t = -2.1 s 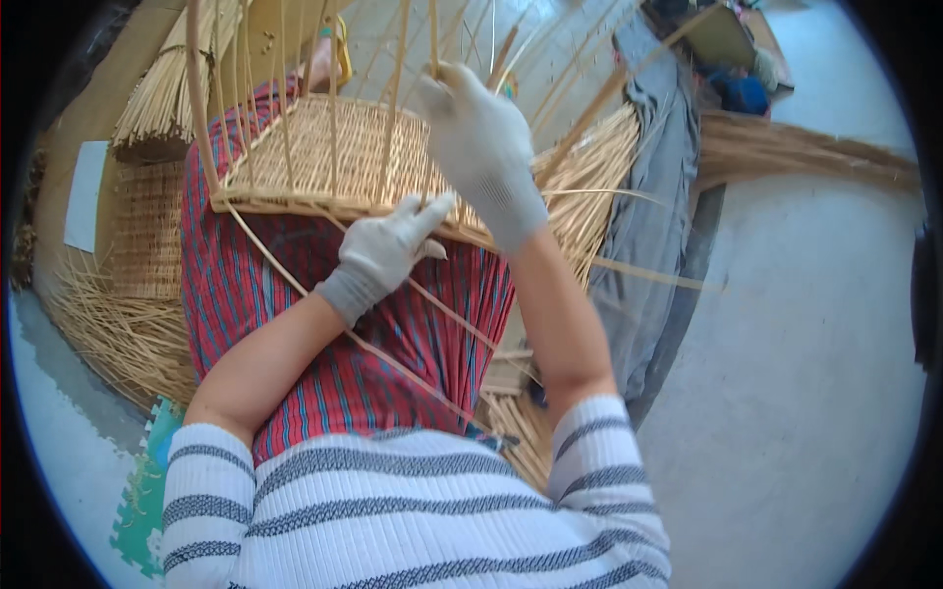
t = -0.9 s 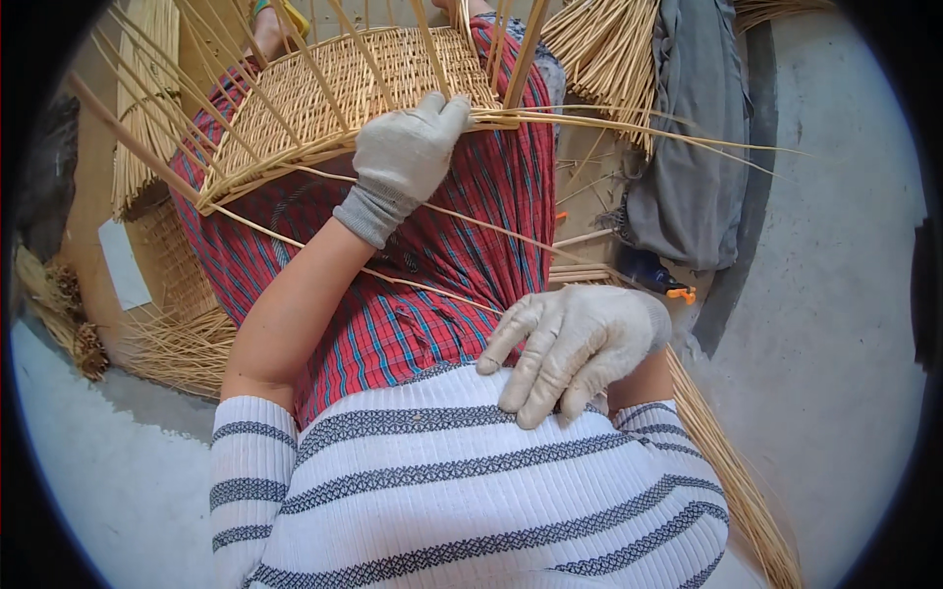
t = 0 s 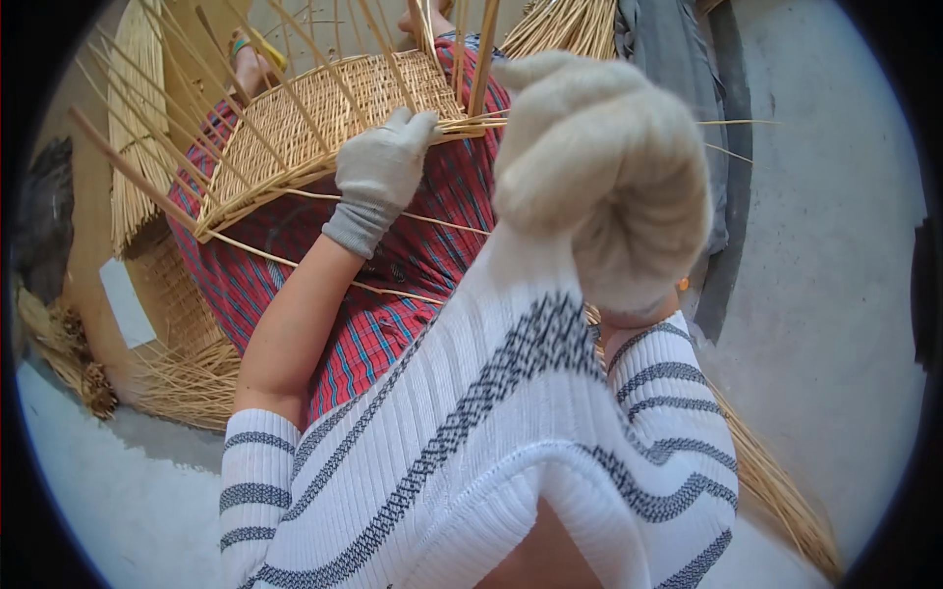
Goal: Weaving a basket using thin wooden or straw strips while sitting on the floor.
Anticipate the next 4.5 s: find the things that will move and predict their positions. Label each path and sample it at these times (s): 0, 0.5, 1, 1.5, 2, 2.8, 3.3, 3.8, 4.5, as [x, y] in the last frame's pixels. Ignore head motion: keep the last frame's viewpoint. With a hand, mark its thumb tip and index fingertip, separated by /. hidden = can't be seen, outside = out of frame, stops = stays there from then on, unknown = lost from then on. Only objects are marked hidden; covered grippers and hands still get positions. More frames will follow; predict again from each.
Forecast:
partly woven wicker basket: [332, 118] [323, 124] [323, 114] [319, 118] [311, 118] [286, 113] [287, 116] [303, 109] [263, 132]
left hand: [433, 134]/[425, 132] [434, 137]/[417, 133] [445, 145]/[428, 127] [434, 155]/[425, 122] [415, 146]/[423, 122] [363, 135]/[371, 97] [429, 102]/[407, 106] [416, 151]/[402, 115] [390, 95]/[375, 79]
right hand: [496, 250]/[504, 217] [528, 213]/[550, 178] [492, 227]/[497, 172] [501, 133]/[476, 148] [496, 82]/[501, 44] [424, 126]/[444, 91] [452, 150]/[449, 131] [472, 126]/[470, 53] [405, 86]/[410, 5]

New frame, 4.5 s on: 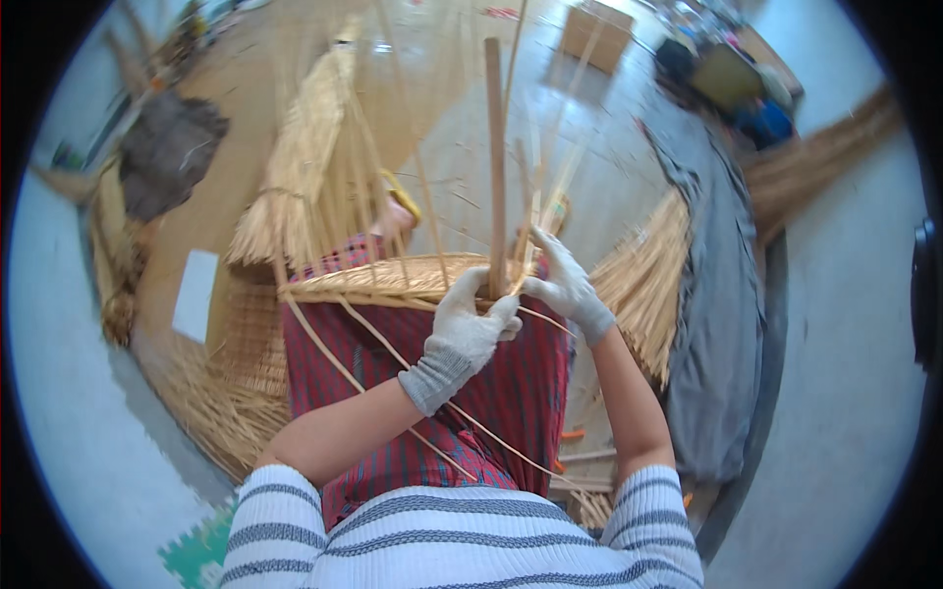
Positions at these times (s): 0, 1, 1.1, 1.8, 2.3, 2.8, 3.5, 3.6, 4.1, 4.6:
partly woven wicker basket: [410, 277] [437, 303] [435, 303] [421, 305] [437, 310] [438, 310] [424, 308] [418, 304] [428, 310] [442, 316]
left hand: [510, 302]/[502, 284] [373, 317]/[374, 307] [376, 312]/[376, 304] [383, 329]/[391, 317] [378, 315]/[383, 309] [391, 317]/[392, 296] [377, 317]/[380, 310] [379, 317]/[379, 312] [385, 327]/[373, 318] [389, 327]/[374, 321]
right hand: [514, 292]/[536, 227] [470, 345]/[486, 315] [439, 333]/[455, 285] [367, 162]/[367, 164] [466, 357]/[454, 367] [369, 207]/[363, 248] [459, 328]/[469, 310] [442, 299]/[456, 269] [440, 329]/[448, 304] [372, 294]/[388, 296]

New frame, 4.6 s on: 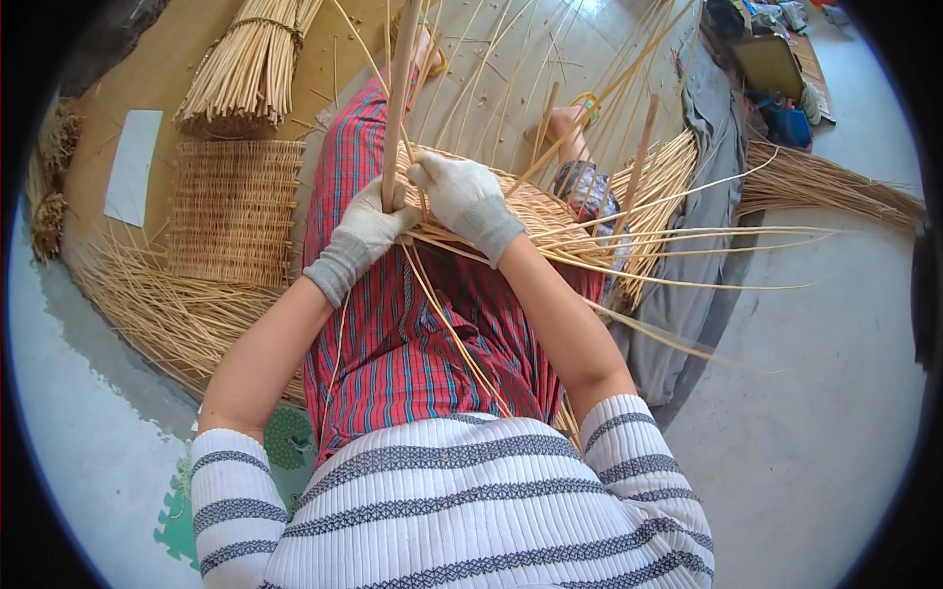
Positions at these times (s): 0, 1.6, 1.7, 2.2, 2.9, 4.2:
partly woven wicker basket: [494, 214] [459, 184] [460, 186] [470, 200] [481, 203] [469, 197]
left hand: [419, 213]/[402, 204] [411, 205]/[382, 164] [415, 213]/[395, 161] [430, 222]/[454, 189] [426, 229]/[445, 203] [456, 227]/[486, 194]
right hand: [410, 171]/[424, 174] [393, 84]/[410, 100] [393, 83]/[410, 100] [504, 189]/[513, 183] [562, 244]/[563, 223] [533, 209]/[552, 205]

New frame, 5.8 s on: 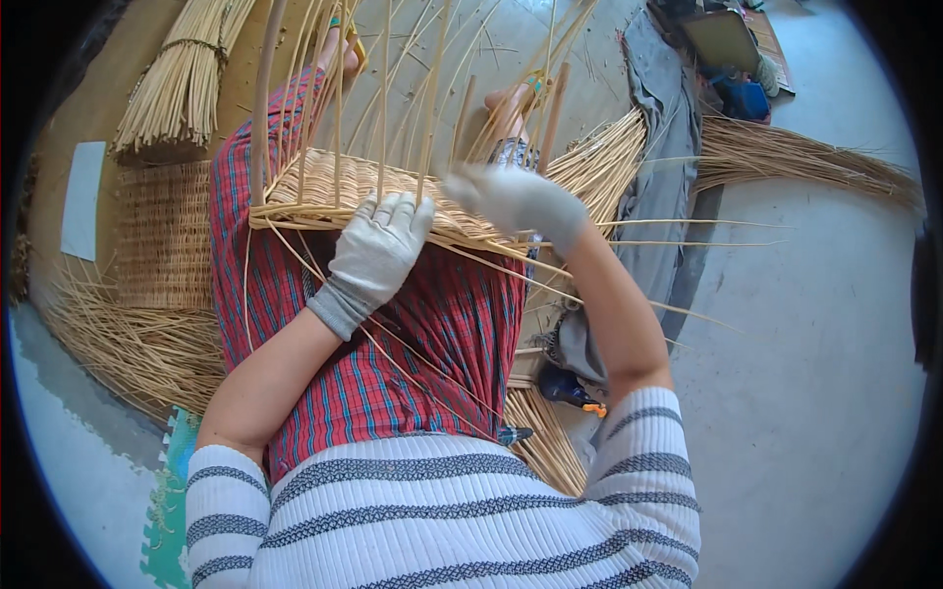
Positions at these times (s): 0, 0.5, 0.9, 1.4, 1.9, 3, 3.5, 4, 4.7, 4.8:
partly woven wicker basket: [383, 191] [396, 196] [389, 196] [387, 194] [395, 200] [384, 199] [399, 201] [402, 198] [416, 197] [414, 193]
left hand: [409, 231]/[421, 197] [407, 247]/[412, 224] [398, 230]/[419, 212] [439, 238]/[451, 211] [439, 250]/[447, 225] [479, 244]/[471, 235] [469, 257]/[478, 197] [482, 243]/[499, 210] [511, 234]/[496, 217] [507, 237]/[495, 209]
right hand: [451, 183]/[454, 155] [563, 219]/[558, 205] [446, 93]/[456, 81] [528, 228]/[539, 230] [562, 233]/[605, 210] [497, 146]/[493, 145] [506, 115]/[543, 73] [497, 258]/[521, 232] [519, 246]/[508, 232] [527, 252]/[513, 236]

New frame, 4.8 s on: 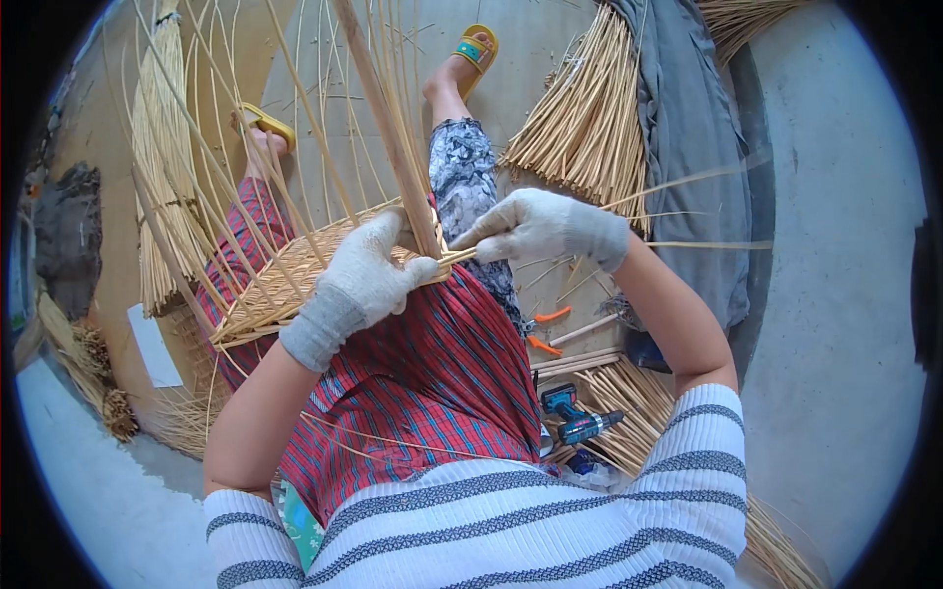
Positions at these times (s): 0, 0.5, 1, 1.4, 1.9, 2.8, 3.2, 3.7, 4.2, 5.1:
partly woven wicker basket: [317, 268] [304, 273] [283, 319] [328, 280] [316, 254] [296, 260] [313, 256] [304, 253] [271, 284] [306, 269]
left hand: [434, 258]/[420, 228] [438, 251]/[406, 230] [298, 456]/[269, 412] [303, 413]/[280, 394] [269, 342]/[257, 318] [276, 316]/[264, 308] [290, 320]/[270, 318] [279, 299]/[267, 321] [272, 303]/[264, 317] [271, 305]/[264, 311]
right hand: [479, 257]/[462, 242] [438, 211]/[432, 107] [423, 231]/[408, 197] [482, 296]/[471, 280] [399, 331]/[375, 292] [320, 324]/[301, 294] [301, 352]/[262, 290] [348, 264]/[355, 230] [238, 307]/[175, 276] [305, 317]/[310, 279]

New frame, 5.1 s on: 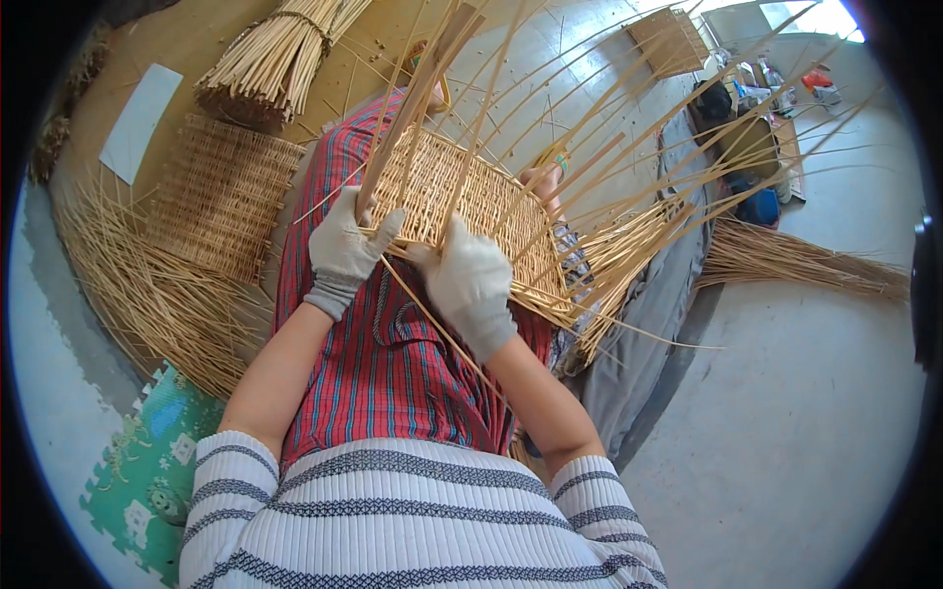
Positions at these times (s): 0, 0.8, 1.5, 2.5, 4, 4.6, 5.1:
single long wicker strip: hidden hidden hidden hidden [311, 141] [647, 342] [605, 351]
left hand: [404, 215]/[370, 210] [405, 248]/[452, 217] [399, 238]/[439, 212] [430, 252]/[459, 219] [314, 244]/[315, 266] [477, 311]/[477, 302] [447, 299]/[434, 288]
right hand: [418, 249]/[451, 228] [437, 257]/[451, 217] [454, 172]/[464, 108] [455, 269]/[504, 224] [459, 285]/[511, 244] [642, 334]/[645, 325] [544, 316]/[548, 314]

